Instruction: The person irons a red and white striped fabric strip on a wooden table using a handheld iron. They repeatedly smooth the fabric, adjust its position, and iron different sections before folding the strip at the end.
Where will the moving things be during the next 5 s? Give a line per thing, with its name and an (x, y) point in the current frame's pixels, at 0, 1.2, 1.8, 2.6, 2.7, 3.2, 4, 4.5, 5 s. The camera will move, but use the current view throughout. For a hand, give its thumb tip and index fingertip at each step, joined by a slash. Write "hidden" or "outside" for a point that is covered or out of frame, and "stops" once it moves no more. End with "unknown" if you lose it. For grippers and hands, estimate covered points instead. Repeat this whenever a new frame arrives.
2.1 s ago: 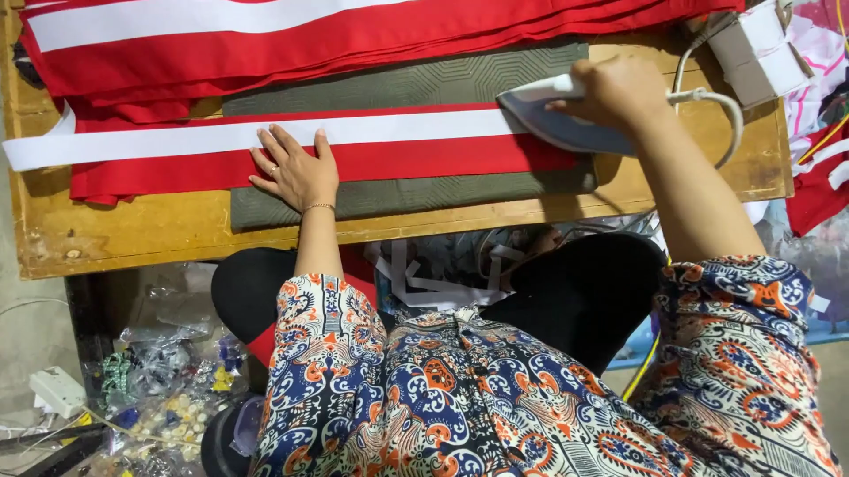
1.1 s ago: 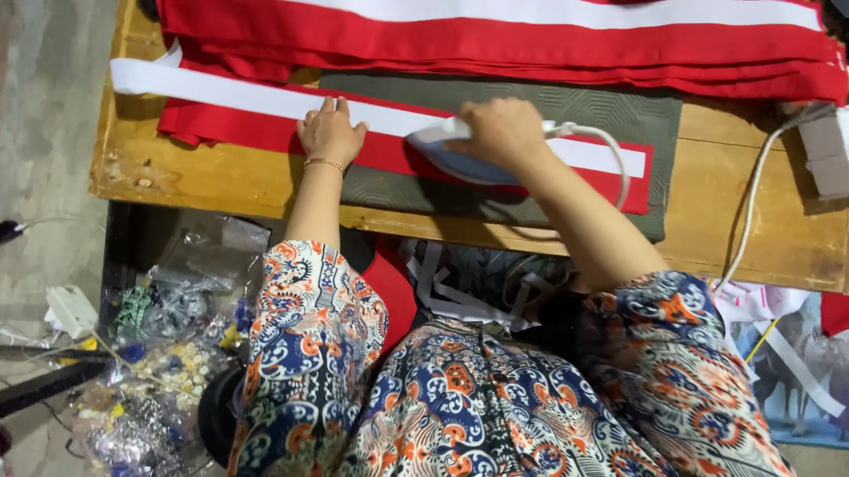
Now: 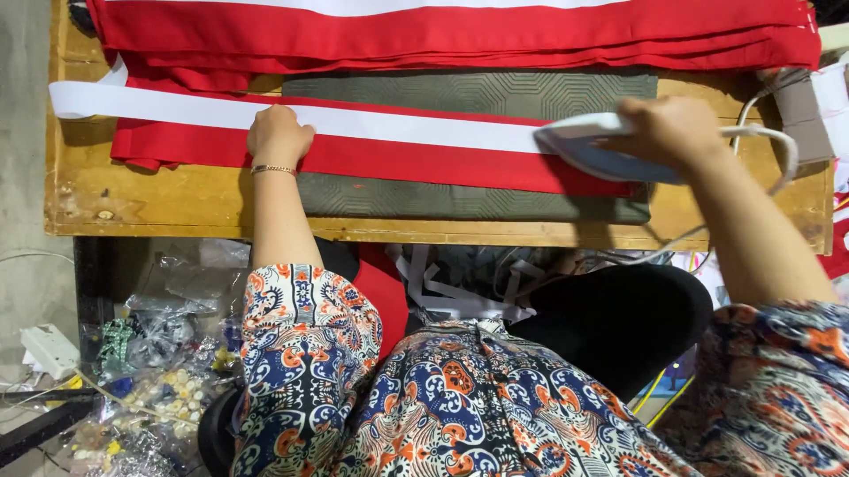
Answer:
blue and white iron: (610, 148) (590, 152) (441, 139) (418, 146) (462, 146) (586, 151) (404, 142) (361, 137) (607, 169)
left hand: (306, 128)/(297, 139) (310, 131)/(288, 140) (286, 135)/(285, 130) (299, 126)/(292, 133) (303, 127)/(290, 138) (283, 130)/(283, 130) (268, 134)/(272, 134) (270, 140)/(269, 132) (301, 132)/(278, 129)
right hand: (597, 146)/(631, 124) (580, 152)/(614, 126) (413, 138)/(449, 107) (386, 142)/(417, 115) (430, 139)/(472, 120) (574, 139)/(618, 119) (375, 133)/(411, 109) (321, 128)/(354, 101) (600, 161)/(641, 139)

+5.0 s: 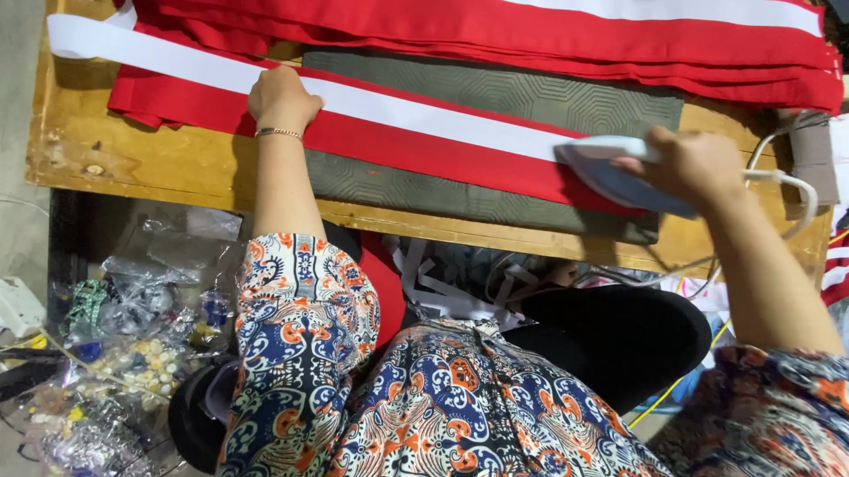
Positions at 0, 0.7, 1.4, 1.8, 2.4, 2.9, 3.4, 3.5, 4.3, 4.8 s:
blue and white iron: (624, 175) (428, 125) (406, 118) (505, 143) (585, 158) (405, 124) (419, 124) (406, 116) (614, 166) (399, 126)
left hand: (319, 100)/(296, 94) (295, 110)/(297, 104) (289, 110)/(291, 102) (322, 100)/(297, 95) (317, 103)/(299, 102) (288, 107)/(291, 103) (294, 105)/(296, 101) (291, 103)/(291, 96) (317, 98)/(291, 102) (281, 113)/(288, 114)
right hand: (618, 166)/(660, 149) (400, 111)/(440, 93) (372, 101)/(408, 81) (474, 130)/(519, 116) (567, 150)/(612, 135) (373, 114)/(408, 85) (392, 108)/(430, 91) (371, 102)/(408, 80) (603, 159)/(650, 144) (365, 119)/(405, 95)

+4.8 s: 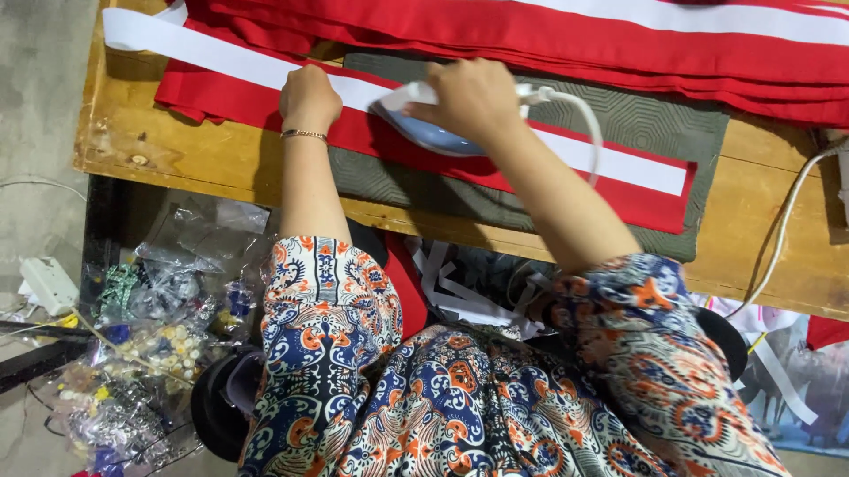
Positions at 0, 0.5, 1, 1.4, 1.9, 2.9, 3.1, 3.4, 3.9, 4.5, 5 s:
blue and white iron: (435, 121) (558, 157) (665, 188) (467, 137) (505, 151) (478, 147) (427, 127) (493, 155) (718, 216) (474, 156) (560, 185)
left hand: (319, 101)/(325, 103) (334, 89)/(324, 86) (332, 94)/(324, 93) (330, 108)/(327, 102) (326, 97)/(326, 99) (326, 112)/(328, 109) (323, 112)/(327, 109) (364, 105)/(334, 110) (371, 114)/(338, 108) (329, 119)/(332, 118) (330, 110)/(327, 107)
right hand: (402, 111)/(444, 89) (535, 143)/(579, 128) (650, 177)/(703, 165) (446, 130)/(482, 102) (481, 141)/(520, 119) (452, 135)/(491, 111) (395, 112)/(432, 85) (469, 144)/(510, 124) (710, 201)/(766, 196) (447, 147)/(486, 128) (532, 171)/(578, 157)

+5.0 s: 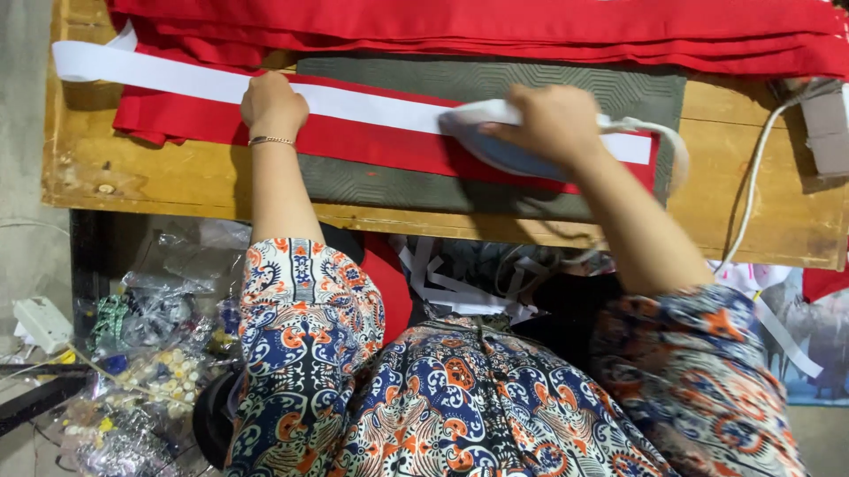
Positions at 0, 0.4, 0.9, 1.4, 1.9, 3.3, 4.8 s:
blue and white iron: (511, 140) (648, 154) (427, 127) (492, 132) (634, 131) (730, 67) (730, 67)
red fabric strip with white stripe: (379, 127) (379, 127) (379, 127) (379, 127) (379, 127) (379, 127) (422, 119)
left hand: (287, 99)/(285, 97) (294, 100)/(289, 100) (285, 110)/(287, 108) (290, 96)/(281, 95) (367, 105)/(334, 77) (420, 110)/(375, 94) (451, 135)/(416, 100)
right hand: (481, 129)/(523, 111) (641, 143)/(689, 128) (395, 121)/(428, 96) (465, 126)/(507, 102) (634, 113)/(677, 118) (742, 114)/(775, 108) (595, 125)/(583, 115)

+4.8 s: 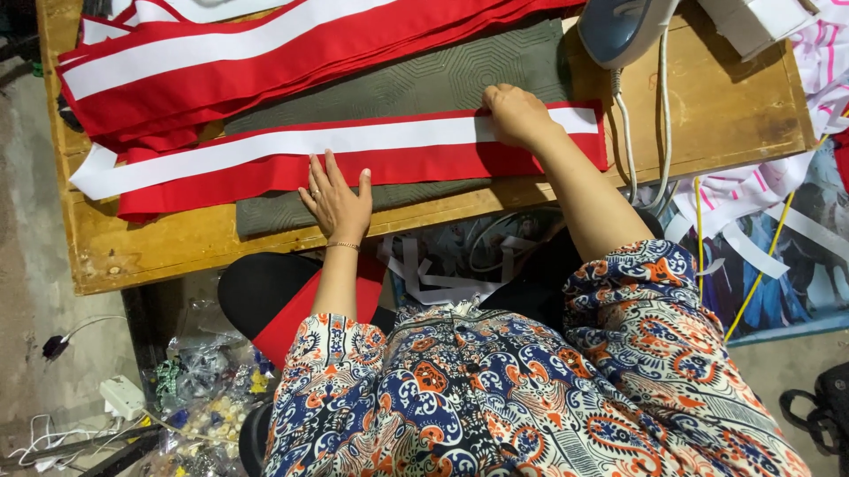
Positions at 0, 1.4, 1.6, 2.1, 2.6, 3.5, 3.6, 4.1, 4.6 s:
red fabric strip with white stripe: (371, 152) (509, 147) (493, 150) (505, 145) (497, 132) (479, 128) (464, 129) (463, 153) (486, 142)
left hand: (366, 171)/(327, 151) (349, 171)/(316, 155) (308, 176)/(272, 170) (190, 177)/(190, 199) (167, 182)/(147, 160) (200, 151)/(202, 150) (194, 158)/(192, 163) (169, 193)/(149, 190) (193, 144)/(183, 129)
right hand: (502, 116)/(490, 110) (568, 113)/(560, 107) (533, 125)/(524, 115) (565, 114)/(571, 101) (567, 96)/(580, 80) (521, 109)/(520, 102) (490, 125)/(485, 108) (453, 160)/(468, 140) (498, 142)/(498, 142)

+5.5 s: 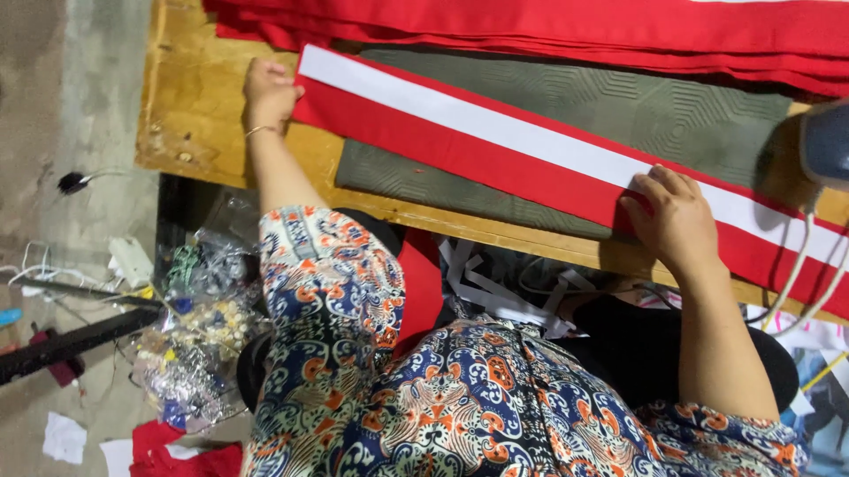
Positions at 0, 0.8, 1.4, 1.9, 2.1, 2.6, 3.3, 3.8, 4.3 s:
blue and white iron: (828, 143) (828, 143) (828, 143) (828, 143) (828, 143) (828, 143) (846, 119) (641, 124) (633, 200)
red fabric strip with white stripe: (617, 186) (604, 190) (577, 198) (565, 170) stops
left hand: (299, 91)/(284, 70) (310, 79)/(304, 72) (311, 76)/(309, 56) (557, 196)/(566, 184) (554, 193)/(565, 180) (546, 188)/(555, 168) (476, 146)/(452, 106) (474, 144)/(452, 110) (428, 125)/(405, 93)
right hand: (626, 198)/(635, 183) (628, 214)/(639, 194) (607, 226)/(669, 189) (611, 223)/(674, 194) (611, 221)/(671, 190) (542, 223)/(578, 176) (797, 145)/(846, 164) (635, 111)/(689, 93) (624, 188)/(664, 172)

